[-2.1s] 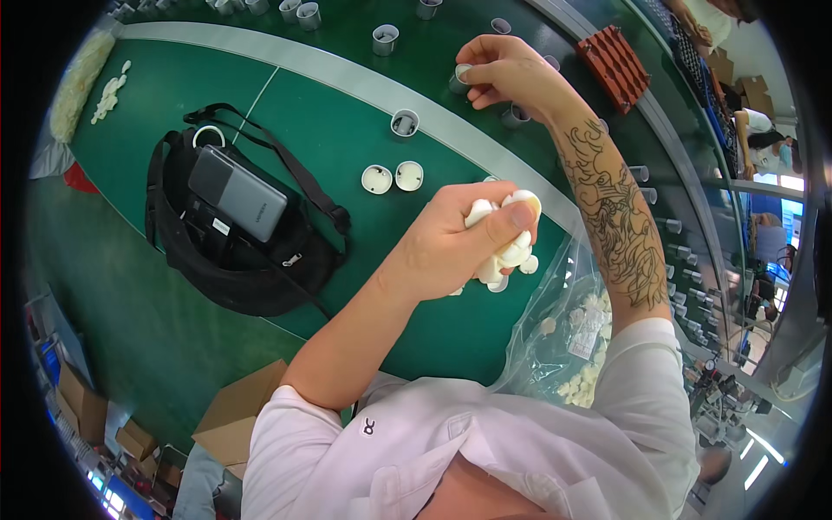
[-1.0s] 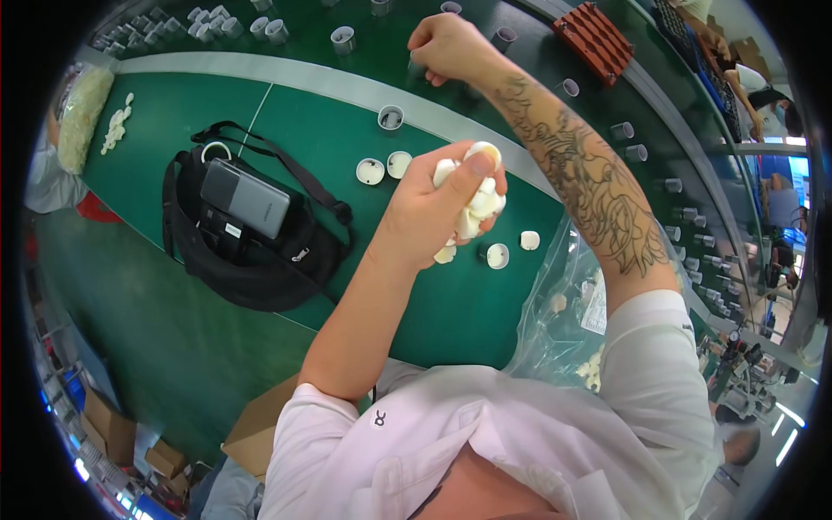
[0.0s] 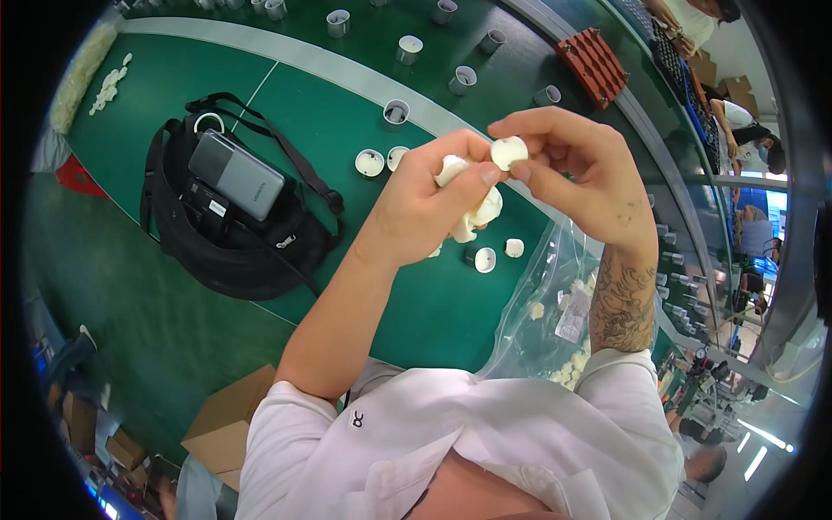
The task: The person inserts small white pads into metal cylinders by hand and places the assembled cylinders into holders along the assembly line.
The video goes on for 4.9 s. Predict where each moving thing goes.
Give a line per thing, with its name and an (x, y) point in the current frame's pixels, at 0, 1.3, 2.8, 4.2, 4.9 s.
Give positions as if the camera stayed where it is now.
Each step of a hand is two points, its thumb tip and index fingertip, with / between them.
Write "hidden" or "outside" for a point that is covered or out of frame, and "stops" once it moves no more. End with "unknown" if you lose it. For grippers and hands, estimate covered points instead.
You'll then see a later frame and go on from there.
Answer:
bunch of white pads: (473, 200) (470, 191) (464, 202) (462, 183) (474, 195)
small white pad: (508, 153) outside outside (447, 143) (401, 134)
left hand: (492, 165)/(501, 171) (480, 160)/(488, 176) (473, 167)/(482, 181) (485, 157)/(490, 142) (478, 151)/(484, 160)
right hand: (520, 161)/(505, 143) outside outside (469, 147)/(465, 137) (431, 133)/(403, 115)

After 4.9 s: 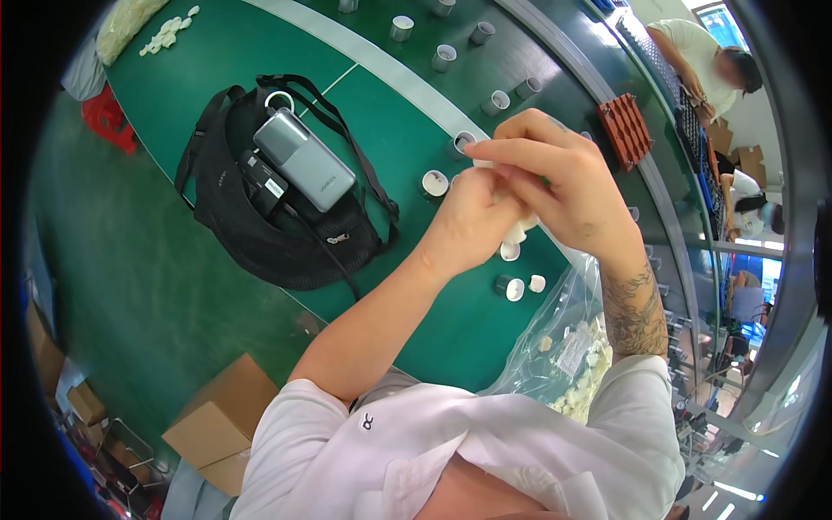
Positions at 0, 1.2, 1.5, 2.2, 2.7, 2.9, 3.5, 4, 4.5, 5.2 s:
bunch of white pads: (520, 226) (528, 221) (527, 220) (526, 222) (532, 223) (533, 222) (534, 218) (524, 221) (523, 238) (510, 261)
small white pad: (482, 162) (431, 41) (425, 38) (413, 24) (402, 19) (398, 17) (396, 11) (380, 11) outside (613, 164)
small metal cylinder: (443, 57) (443, 57) (443, 57) (443, 57) (443, 57) (443, 57) (400, 21) (382, 18) (463, 1) (588, 147)
left hand: (531, 190)/(532, 198) (549, 199)/(541, 210) (548, 197)/(541, 209) (547, 202)/(538, 212) (553, 200)/(544, 211) (553, 199)/(544, 211) (554, 198)/(546, 210) (543, 200)/(538, 207) (543, 217)/(537, 225) (538, 221)/(533, 232)
right hand: (506, 168)/(489, 147) (438, 34)/(431, 30) (430, 36)/(426, 29) (416, 24)/(415, 19) (399, 17)/(402, 10) (401, 16)/(405, 12) (398, 5)/(394, 5) (376, 7)/(375, 4) outside (640, 180)/(633, 161)

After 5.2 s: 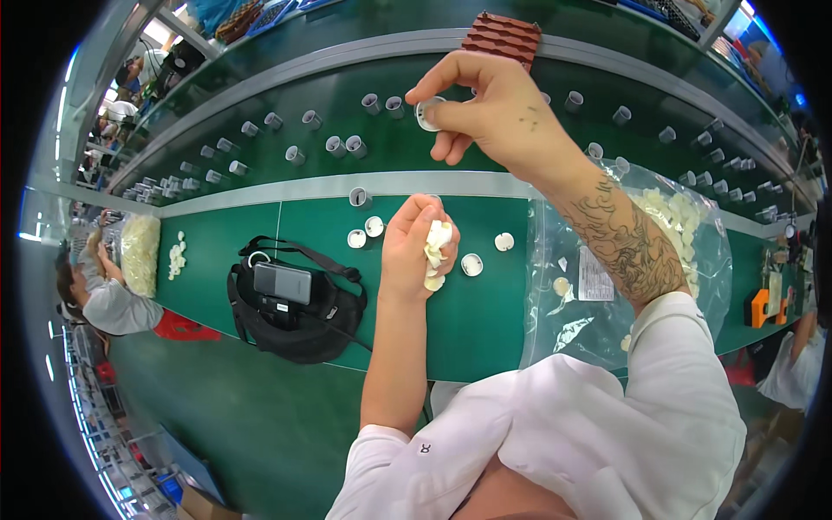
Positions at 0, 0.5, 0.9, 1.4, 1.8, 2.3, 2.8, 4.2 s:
bunch of white pads: (437, 252) (434, 243) (430, 219) (442, 216) (434, 231) (406, 220) (383, 229) (381, 231)
small metal cylinder: (430, 114) (424, 127) stops
small white pad: hidden hidden hidden (414, 197) (373, 197) (325, 202) (298, 152) (294, 158)
left hand: (432, 206)/(438, 217) (419, 196)/(433, 206) (408, 178)/(429, 184) (407, 181)/(438, 190) (410, 190)/(431, 197) (390, 195)/(405, 198) (364, 200)/(382, 205) (362, 199)/(383, 209)
right hand: (429, 107)/(417, 101) (428, 136)/(419, 133) (450, 195)/(430, 176) (442, 197)/(436, 180) (430, 186)/(419, 170) (391, 181)/(376, 167) (315, 133)/(314, 127) (302, 150)/(300, 150)

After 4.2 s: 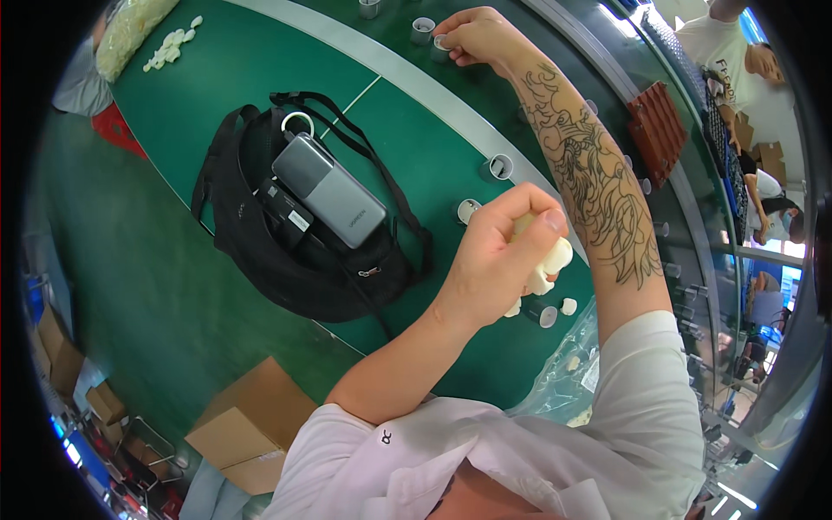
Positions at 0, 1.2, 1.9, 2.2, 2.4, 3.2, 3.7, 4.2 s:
bunch of white pads: (546, 257) (533, 239) (529, 245) (527, 245) (527, 243) (527, 250) (524, 236) (520, 249)
small white pad: (442, 43) (455, 24) stops
small white pad: hidden (543, 234) (588, 81) (558, 73) (553, 71) (538, 57) (547, 108) (554, 219)
left hand: (559, 212)/(558, 233) (521, 185)/(529, 201) (527, 187)/(529, 208) (520, 186)/(526, 206) (521, 187)/(526, 207) (524, 191)/(527, 210) (520, 179)/(523, 192) (520, 182)/(527, 195)
right hand: (437, 36)/(433, 35) (567, 258)/(564, 235) (601, 79)/(593, 72) (563, 68)/(561, 66) (557, 69)/(556, 66) (535, 55)/(533, 50) (551, 180)/(540, 174) (570, 228)/(563, 210)

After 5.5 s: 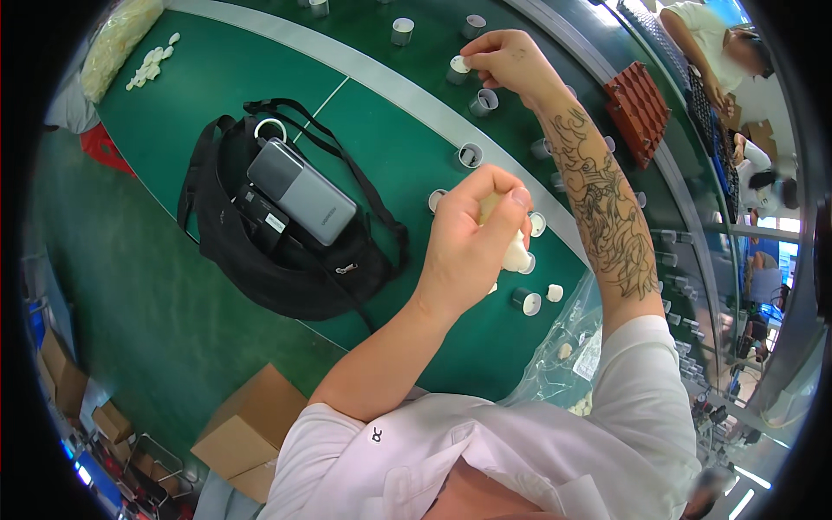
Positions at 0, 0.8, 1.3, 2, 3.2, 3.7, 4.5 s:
bunch of white pads: (514, 242) (515, 244) (496, 241) (507, 263) (496, 259) (488, 258) (488, 259)
small white pad: (459, 62) (440, 55) (455, 43) hidden (625, 265) (615, 262) (574, 240)
small metal cylinder: (456, 71) (439, 61) (451, 45) (540, 209) (545, 217) (540, 217) (556, 229)
left hand: (522, 193)/(526, 206) (525, 196)/(529, 208) (496, 179)/(513, 190) (515, 194)/(533, 176) (492, 175)/(543, 193) (489, 174)/(545, 200) (480, 170)/(530, 220)
right hand: (468, 59)/(466, 57) (438, 57)/(436, 54) (457, 48)/(437, 36) (561, 227)/(563, 217) (572, 229)/(581, 206) (569, 225)/(575, 207) (543, 227)/(560, 204)

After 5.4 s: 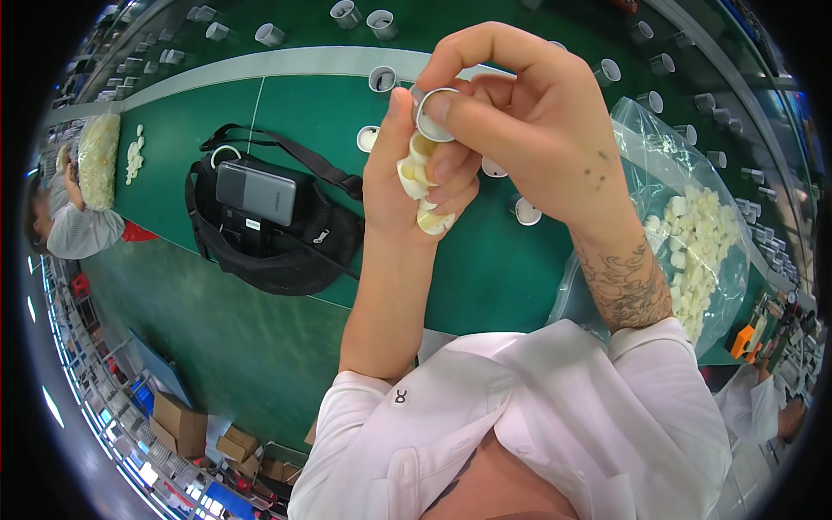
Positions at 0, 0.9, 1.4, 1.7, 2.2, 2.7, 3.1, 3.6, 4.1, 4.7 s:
bunch of white pads: (421, 179) (422, 174) (413, 149) (402, 152) (420, 141) (441, 141) (428, 122) (446, 129) (447, 131) (440, 133)
small white pad: (439, 114) (448, 109) outside (392, 2) (392, 2) (392, 2) (392, 2) hidden hidden hidden
small metal cylinder: (437, 112) (441, 106) (423, 0) (392, 8) (392, 8) (392, 8) (392, 8) hidden hidden hidden
small white pad: hidden hidden hidden hidden (419, 125) (437, 115) (369, 67) (295, 4) (282, 16) (272, 21)
left hand: (376, 91)/(455, 93) (377, 87)/(444, 90) (383, 91)/(426, 53) (365, 113)/(372, 43) (447, 114)/(377, 42) (473, 122)/(380, 39) (449, 111)/(371, 52) (463, 117)/(406, 58) stops
right hand: (441, 105)/(430, 87) (452, 114)/(431, 95) outside outside (450, 112)/(443, 110) (468, 122)/(427, 97) (400, 67)/(376, 57) outside (278, 11)/(275, 13) (266, 18)/(266, 21)

